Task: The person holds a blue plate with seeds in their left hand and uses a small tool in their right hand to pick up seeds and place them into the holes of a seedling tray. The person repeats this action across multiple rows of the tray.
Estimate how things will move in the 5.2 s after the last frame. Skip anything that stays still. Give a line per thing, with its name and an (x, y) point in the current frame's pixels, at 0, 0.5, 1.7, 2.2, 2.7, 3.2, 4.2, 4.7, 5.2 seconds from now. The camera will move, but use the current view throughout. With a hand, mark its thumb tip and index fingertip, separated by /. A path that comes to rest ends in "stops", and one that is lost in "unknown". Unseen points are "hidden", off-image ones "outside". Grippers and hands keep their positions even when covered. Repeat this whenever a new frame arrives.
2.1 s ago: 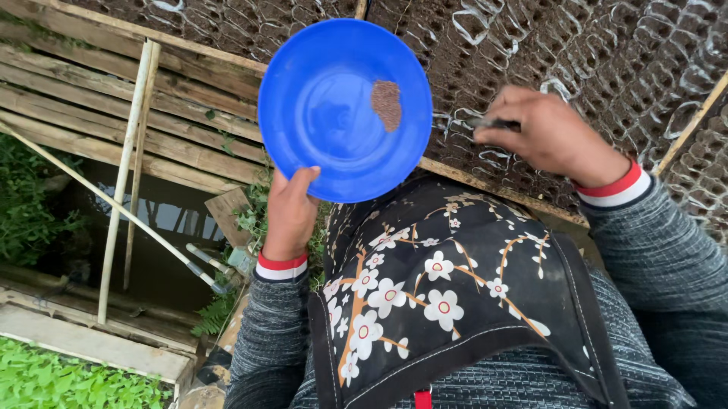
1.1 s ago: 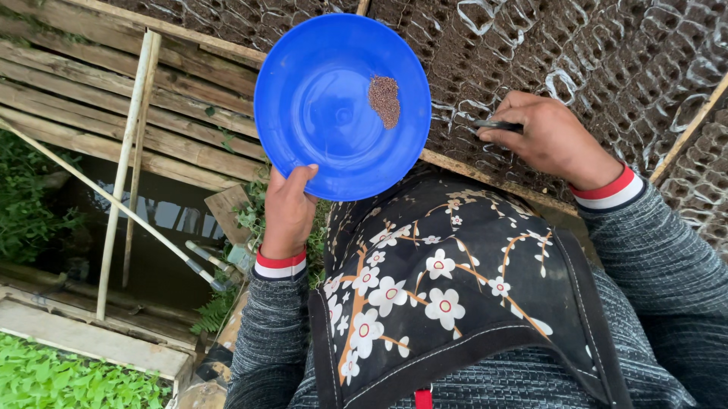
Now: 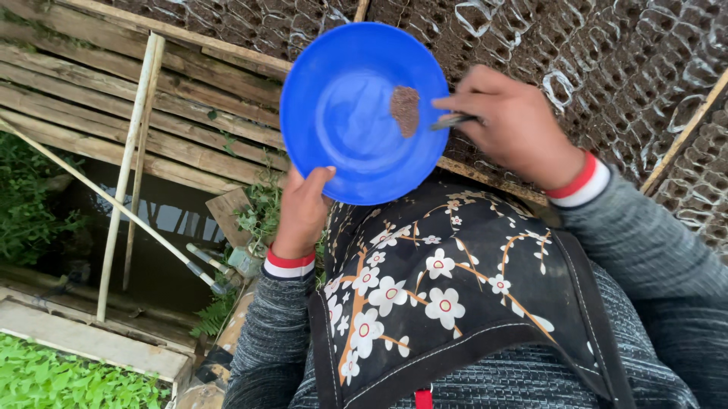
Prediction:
blue plastic plate with seeds: (365, 114) (373, 112) (348, 97) (350, 98) (290, 101) (291, 103) (291, 104) (297, 102) (350, 109)
small dark-handled seeding tool: (461, 119) (425, 105) (452, 106) (400, 92) (464, 121) (464, 128) (474, 117) (480, 103) (389, 113)
left hand: (329, 168)/(328, 144) (334, 165)/(335, 143) (316, 154)/(312, 125) (316, 154)/(311, 127) (268, 166)/(246, 132) (271, 166)/(250, 136) (272, 167)/(249, 137) (274, 167)/(260, 134) (316, 166)/(308, 130)
right hand: (449, 121)/(435, 103) (423, 97)/(420, 98) (428, 108)/(423, 81) (406, 82)/(396, 84) (445, 145)/(441, 138) (440, 135)/(443, 132) (449, 123)/(449, 121) (451, 115)/(452, 111) (387, 106)/(384, 92)

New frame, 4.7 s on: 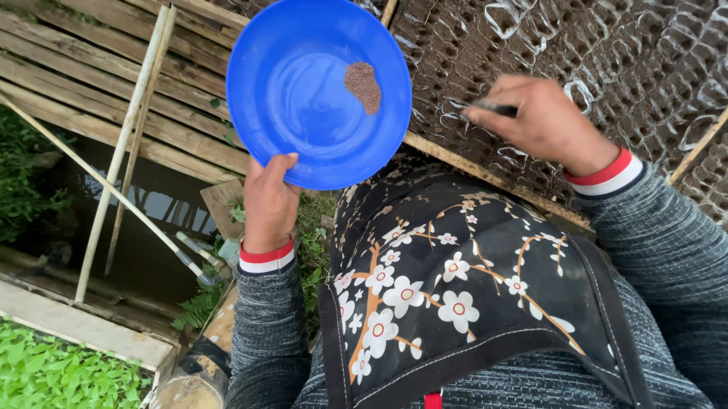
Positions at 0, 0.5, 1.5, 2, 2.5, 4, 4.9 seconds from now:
blue plastic plate with seeds: (318, 92) (372, 103) (335, 90) (333, 91) (332, 93) (338, 77) (326, 73)
small dark-handled seeding tool: (500, 109) (410, 111) (506, 83) (501, 93) (507, 86) (504, 155) (578, 120)
left hand: (290, 155)/(278, 121) (333, 157)/(326, 122) (302, 147)/(292, 116) (301, 148)/(292, 120) (299, 149)/(287, 117) (304, 133)/(295, 114) (292, 132)/(279, 104)
right hand: (471, 118)/(471, 115) (408, 104)/(407, 89) (482, 104)/(477, 98) (475, 108)/(472, 105) (479, 100)/(473, 93) (487, 151)/(484, 143) (557, 116)/(552, 103)

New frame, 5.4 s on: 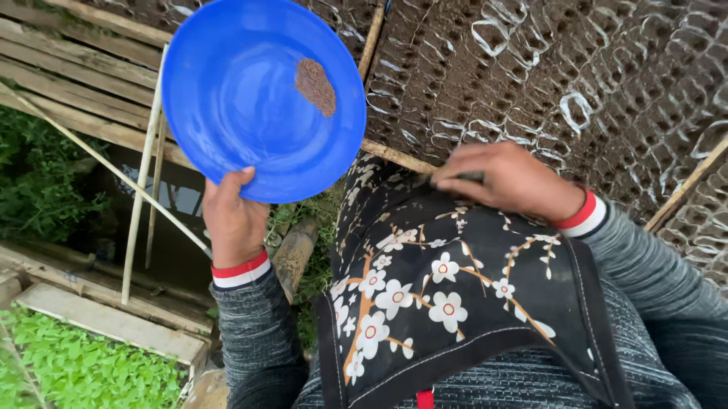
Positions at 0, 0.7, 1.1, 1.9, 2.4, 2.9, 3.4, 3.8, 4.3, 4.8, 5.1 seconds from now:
blue plastic plate with seeds: (264, 98) (295, 100) (297, 100) (300, 100) stops
small dark-handled seeding tool: (466, 177) (517, 154) (493, 160) (497, 170) (501, 168) (491, 170) (499, 161) (504, 159) (526, 152) (539, 139) (542, 139)
left hand: (246, 166)/(223, 133) (269, 164)/(256, 134) (272, 164)/(259, 133) (274, 164)/(261, 135) (275, 164)/(263, 134) (278, 167)/(259, 132) (278, 167)/(259, 132) (279, 168)/(259, 131) (277, 164)/(265, 133) stops
right hand: (442, 194)/(432, 184) (497, 160)/(494, 146) (479, 166)/(479, 154) (479, 170)/(475, 158) (488, 172)/(485, 159) (479, 168)/(474, 158) (491, 165)/(482, 158) (496, 163)/(490, 156) (512, 156)/(507, 143) (541, 140)/(532, 130) (544, 139)/(534, 131)

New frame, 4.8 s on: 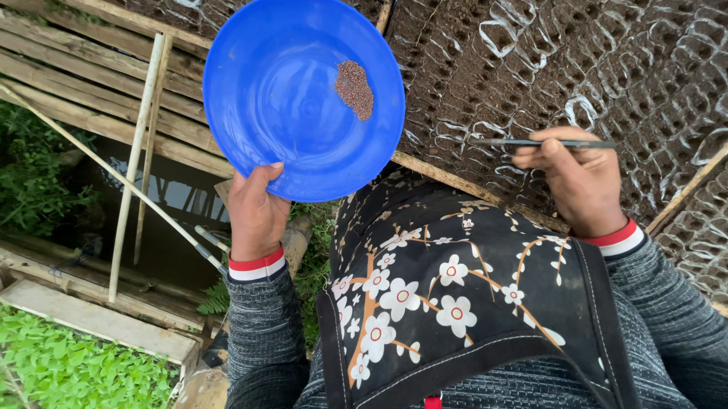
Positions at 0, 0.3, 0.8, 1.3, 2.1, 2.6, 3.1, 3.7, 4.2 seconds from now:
small dark-handled seeding tool: (543, 143) (545, 143) (505, 172) (504, 166) (509, 157) (509, 157) (510, 156) (521, 150) (569, 121)
right hand: (545, 145)/(535, 134) (547, 143)/(537, 135) (490, 182)/(488, 169) (491, 168)/(489, 160) (498, 160)/(493, 151) (496, 156)/(492, 150) (497, 153)/(489, 148) (509, 150)/(502, 143) (555, 125)/(549, 113)

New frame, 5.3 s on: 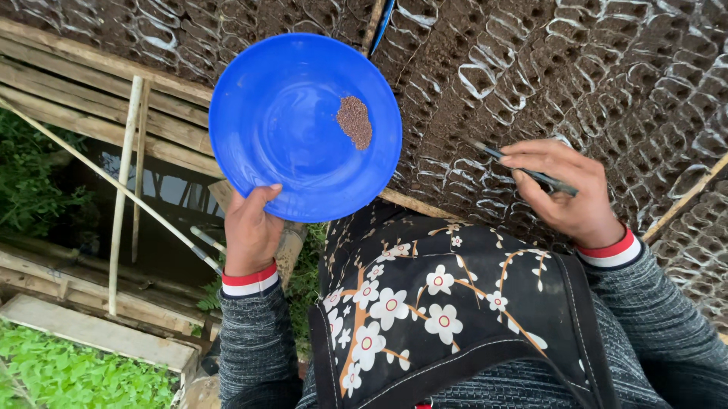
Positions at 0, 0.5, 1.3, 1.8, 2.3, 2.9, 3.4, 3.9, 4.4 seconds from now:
blue plastic plate with seeds: (306, 127) (303, 132) (306, 149) (310, 147) (364, 155) (361, 157) (318, 139) (317, 138) (344, 149)
small dark-handled seeding tool: (524, 168) (520, 169) (496, 185) (518, 158) (414, 167) (441, 146) (486, 130) (495, 121) (415, 180)
left hand: (274, 186)/(266, 163) (274, 190)/(263, 160) (280, 210)/(266, 179) (288, 214)/(279, 194) (319, 208)/(320, 183) (318, 205)/(316, 171) (282, 206)/(288, 199) (283, 205)/(286, 195) (303, 197)/(302, 167)
right hand: (515, 171)/(504, 164) (508, 176)/(497, 167) (491, 192)/(469, 181) (498, 168)/(494, 152) (414, 156)/(411, 142) (417, 152)/(425, 144) (459, 139)/(464, 130) (467, 124)/(469, 118) (403, 166)/(405, 156)

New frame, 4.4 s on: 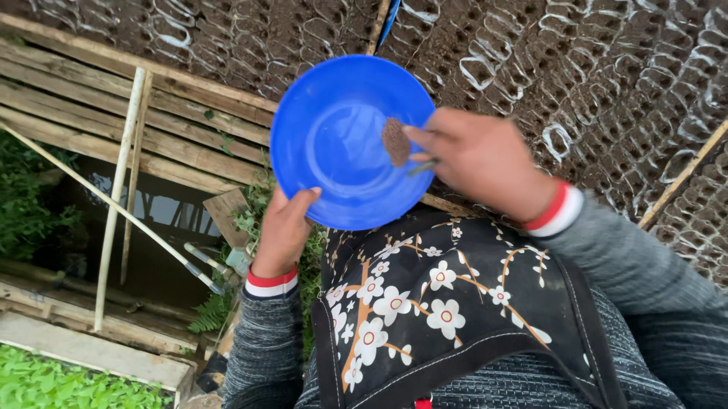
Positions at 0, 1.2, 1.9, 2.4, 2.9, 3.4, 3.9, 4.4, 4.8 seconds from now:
blue plastic plate with seeds: (355, 142) (341, 142) (341, 143) (351, 143) (370, 149) (368, 145) (365, 147) (372, 147) (378, 147)
small dark-handled seeding tool: (428, 166) (505, 95) (511, 91) (493, 117) (411, 178) (521, 75) (529, 67) (495, 120) (416, 176)
left hand: (315, 189)/(313, 160) (299, 201)/(304, 191) (297, 201)/(306, 194) (308, 185)/(308, 157) (323, 184)/(327, 167) (323, 183)/(325, 158) (320, 186)/(321, 161) (328, 185)/(331, 157) (331, 183)/(337, 160)
right hand: (415, 153)/(417, 143) (477, 104)/(479, 97) (484, 99)/(476, 91) (466, 123)/(457, 108) (415, 143)/(419, 149) (488, 88)/(493, 77) (493, 79)/(507, 70) (461, 111)/(461, 109) (422, 146)/(428, 148)

